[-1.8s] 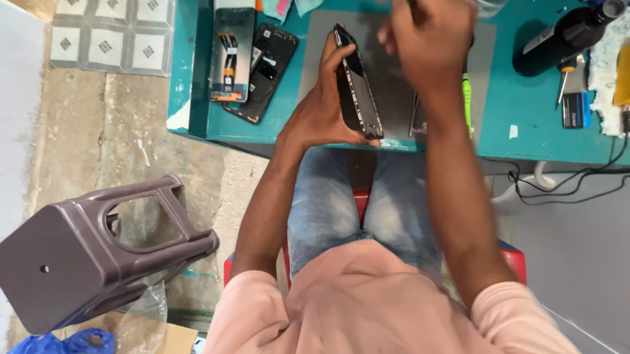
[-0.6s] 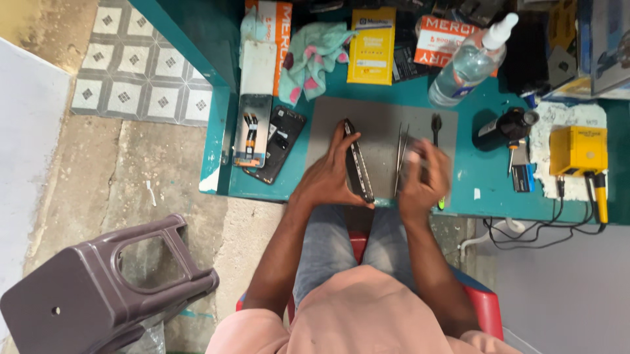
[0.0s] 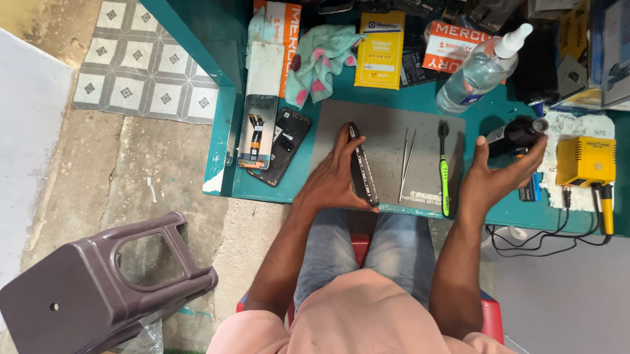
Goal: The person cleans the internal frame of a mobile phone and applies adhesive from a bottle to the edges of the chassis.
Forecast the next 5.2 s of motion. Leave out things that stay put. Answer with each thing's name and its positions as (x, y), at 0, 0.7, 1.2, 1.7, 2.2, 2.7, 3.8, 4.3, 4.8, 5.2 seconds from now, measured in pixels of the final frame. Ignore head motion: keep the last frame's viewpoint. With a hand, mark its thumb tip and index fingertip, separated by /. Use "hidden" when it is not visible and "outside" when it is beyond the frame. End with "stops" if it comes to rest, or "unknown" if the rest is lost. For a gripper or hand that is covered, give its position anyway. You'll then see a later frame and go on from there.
phone chassis frame: (363, 166) (363, 164) (352, 157) (371, 153) (382, 164) (369, 181) (341, 168) (340, 166) (344, 169) (336, 158)
dark brown bottle with label: (514, 136) (512, 143) (396, 172) (425, 163) (437, 153) (405, 134) (409, 145) (392, 141) stops
left hand: (375, 214)/(359, 135) (376, 212)/(356, 134) (378, 194)/(343, 131) (383, 187)/(351, 137) (352, 176)/(344, 152) (346, 200)/(359, 150) (358, 220)/(315, 132) (368, 208)/(318, 138) (365, 214)/(320, 132) (367, 213)/(307, 129)
right hand: (481, 141)/(550, 142) (474, 145)/(526, 136) (375, 176)/(407, 150) (400, 163)/(439, 141) (412, 157)/(453, 137) (384, 148)/(411, 113) (383, 153)/(417, 125) (394, 152)/(399, 126) stops

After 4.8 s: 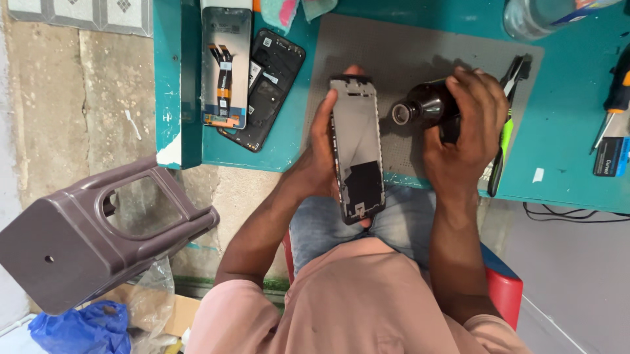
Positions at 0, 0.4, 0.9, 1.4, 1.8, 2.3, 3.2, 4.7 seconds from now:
phone chassis frame: (356, 148) (346, 137) (341, 136) (320, 127) stops
dark brown bottle with label: (435, 103) (435, 109) (443, 112) (442, 110) (442, 110) (446, 109) stops
left hand: (379, 204)/(324, 95) (382, 209)/(303, 97) (385, 196)/(291, 101) (382, 177)/(260, 98) (381, 179)/(257, 99) (381, 181)/(258, 100) (384, 182)/(260, 97) (384, 184)/(265, 99)
right hand: (437, 115)/(450, 82) (436, 112)/(451, 86) (420, 111)/(458, 87) (432, 108)/(447, 98) (434, 108)/(443, 102) (433, 108)/(445, 105) (429, 110)/(442, 106) (429, 113)/(443, 109)

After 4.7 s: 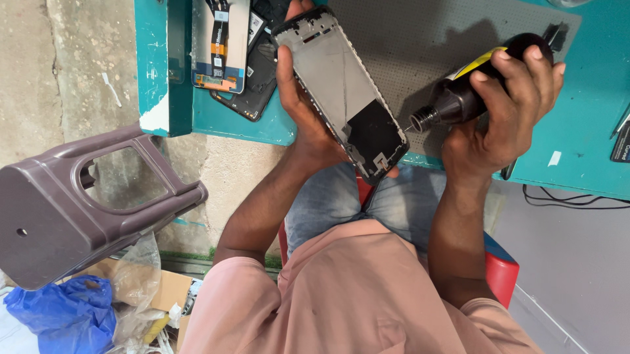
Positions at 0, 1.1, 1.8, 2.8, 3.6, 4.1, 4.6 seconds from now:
dark brown bottle with label: (477, 84) (473, 87) (477, 87) (482, 86) (485, 87) (489, 88) (491, 88)
right hand: (455, 86)/(473, 82) (459, 81)/(484, 73) (458, 83)/(477, 79) (459, 87)/(478, 82) (458, 91)/(479, 87) (463, 92)/(480, 89) (460, 93)/(481, 92)

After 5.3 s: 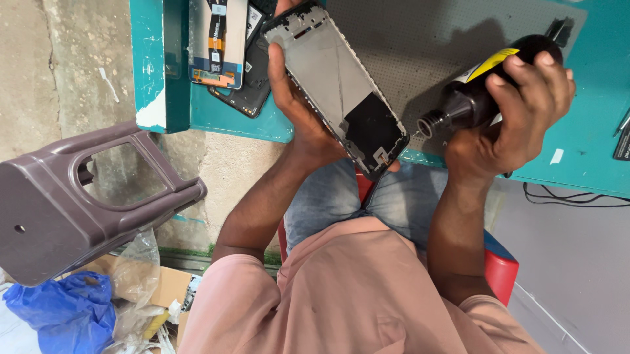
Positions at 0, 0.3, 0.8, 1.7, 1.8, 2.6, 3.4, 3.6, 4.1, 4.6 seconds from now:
phone chassis frame: hidden (343, 86) (379, 96) (379, 102) (380, 102) (380, 91) (379, 96) (380, 97) (382, 92) (382, 85)
dark brown bottle with label: (489, 88) (510, 79) (571, 106) outside outside outside outside stops
metal tweezers: (557, 32) (557, 32) (557, 32) (557, 32) (557, 32) (557, 32) (474, 109) (464, 132) (488, 146) (467, 163)
right hand: (462, 83)/(489, 82) (449, 75)/(528, 55) (469, 74)/(579, 42) (596, 81)/outside (596, 78)/outside outside (477, 139)/(477, 117) (473, 149)/(471, 133) (482, 146)/(489, 139) (450, 147)/(466, 136)

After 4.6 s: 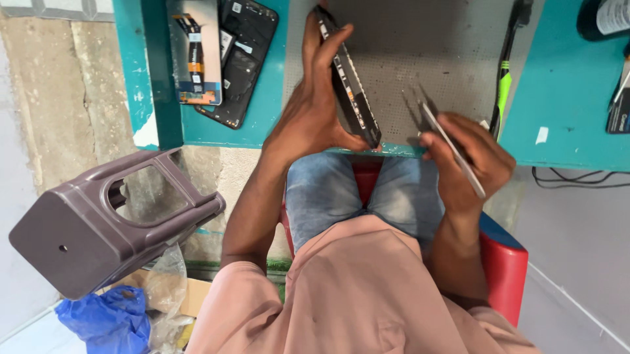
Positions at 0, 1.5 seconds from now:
metal tweezers: (451, 145) (428, 174)
left hand: (372, 149)/(341, 26) (371, 146)/(357, 72)
right hand: (428, 130)/(442, 115) (406, 156)/(412, 144)

